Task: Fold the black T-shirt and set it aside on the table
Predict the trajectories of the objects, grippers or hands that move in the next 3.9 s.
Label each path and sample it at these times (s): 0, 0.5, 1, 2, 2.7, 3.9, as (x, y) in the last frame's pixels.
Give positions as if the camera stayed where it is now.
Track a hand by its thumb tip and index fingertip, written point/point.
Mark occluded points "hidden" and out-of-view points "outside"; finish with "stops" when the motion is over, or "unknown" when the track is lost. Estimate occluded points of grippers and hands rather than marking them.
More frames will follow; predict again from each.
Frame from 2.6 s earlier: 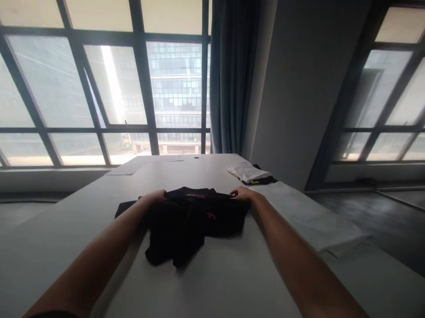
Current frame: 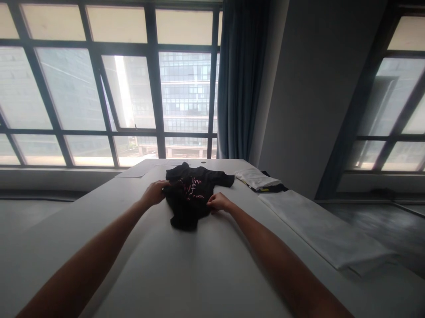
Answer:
black T-shirt with pink lettering: (191, 192) (188, 199) (203, 203) (197, 222) (194, 227) (194, 233)
left hand: (165, 193)/(171, 191) (149, 218)/(155, 208) unknown
right hand: (208, 204)/(209, 204) (223, 213)/(225, 203) (249, 192)/(250, 189) (262, 245)/(260, 233) (255, 223)/(260, 221) (274, 256)/(265, 241)

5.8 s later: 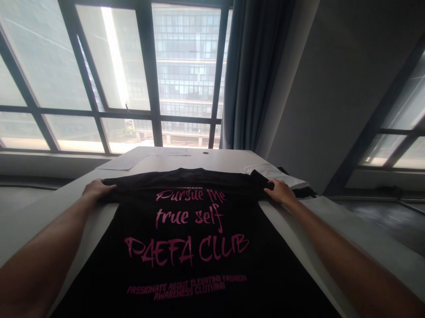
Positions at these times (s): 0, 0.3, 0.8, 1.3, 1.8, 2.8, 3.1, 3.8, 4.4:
black T-shirt with pink lettering: (189, 240) (188, 240) (196, 238) (198, 240) (198, 238) (191, 234) (192, 234) (193, 229) (193, 229)
left hand: (116, 184)/(106, 185) (112, 180)/(103, 176) (182, 162)/(184, 156) (192, 182)/(191, 180) (198, 194)/(199, 187) (185, 183)/(185, 176) (179, 181)/(181, 170) (183, 189)/(184, 183) (190, 181)/(190, 175)
right hand: (265, 189)/(268, 184) (266, 181)/(265, 178) (258, 191)/(257, 187) (258, 191)/(256, 189) (259, 188)/(259, 184) (200, 181)/(199, 180) (210, 185)/(212, 181) (186, 198)/(189, 189) (197, 185)/(196, 180)

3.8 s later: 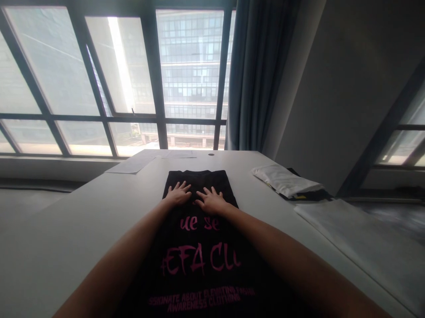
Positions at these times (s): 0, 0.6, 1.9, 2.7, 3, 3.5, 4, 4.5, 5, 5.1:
black T-shirt with pink lettering: (199, 240) (199, 240) (206, 264) outside (217, 291) (217, 291) (226, 310) (220, 314) (215, 294) (215, 294)
left hand: (190, 193)/(191, 186) (197, 184)/(196, 178) (153, 290)/(142, 280) outside outside/(197, 275) outside outside outside outside outside
right hand: (193, 202)/(196, 192) (204, 188)/(202, 183) (269, 289)/(267, 273) outside (251, 297)/(239, 254) (274, 301)/(256, 263) outside/(263, 294) outside/(283, 310) outside/(222, 263) outside/(220, 268)

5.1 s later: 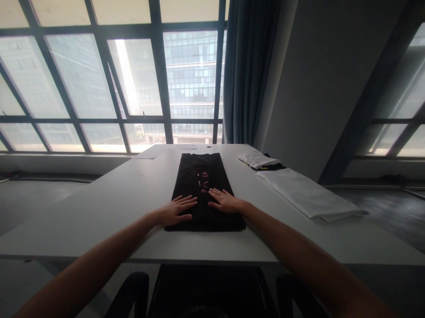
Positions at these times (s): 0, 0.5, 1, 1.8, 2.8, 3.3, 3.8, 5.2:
black T-shirt with pink lettering: (203, 192) (203, 192) (203, 192) (200, 182) stops
left hand: (191, 216)/(199, 201) (170, 205)/(182, 199) (172, 213)/(183, 203) (177, 185)/(179, 186) (179, 194)/(181, 188) (177, 201)/(179, 198) (177, 202)/(181, 196) (186, 192)/(182, 184)
right hand: (208, 204)/(207, 190) (218, 196)/(216, 189) unknown

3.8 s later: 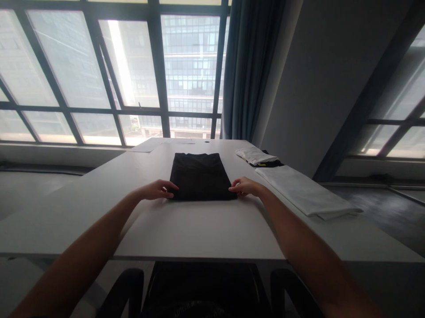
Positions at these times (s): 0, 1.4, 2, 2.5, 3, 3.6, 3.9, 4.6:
black T-shirt with pink lettering: (200, 177) (199, 178) (200, 178) (200, 175) (201, 165) (198, 176) stops
left hand: (174, 197)/(177, 191) (183, 187)/(179, 178) (171, 192)/(178, 186) (174, 187)/(179, 182) (168, 154)/(166, 163) (177, 174)/(177, 169) (179, 175)/(176, 172) (182, 173)/(177, 169)
right hand: (227, 191)/(233, 189) (218, 183)/(222, 177) (232, 189)/(224, 181) (228, 182)/(222, 180) (233, 153)/(233, 158) (218, 173)/(218, 166) (217, 174)/(217, 168) (213, 173)/(220, 168)

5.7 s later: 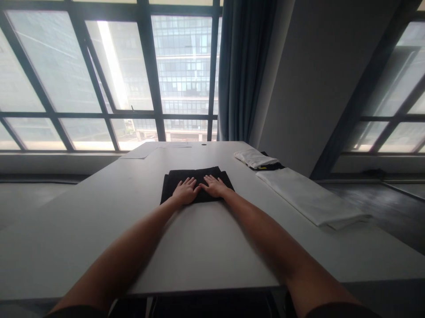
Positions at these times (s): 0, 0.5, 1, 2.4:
black T-shirt with pink lettering: (197, 185) (196, 184) hidden (316, 194)
left hand: (199, 185)/(196, 179) (173, 186)/(166, 181) (169, 186)/(166, 184) (178, 185)/(176, 183)
right hand: (201, 182)/(205, 175) (215, 180)/(223, 179) unknown

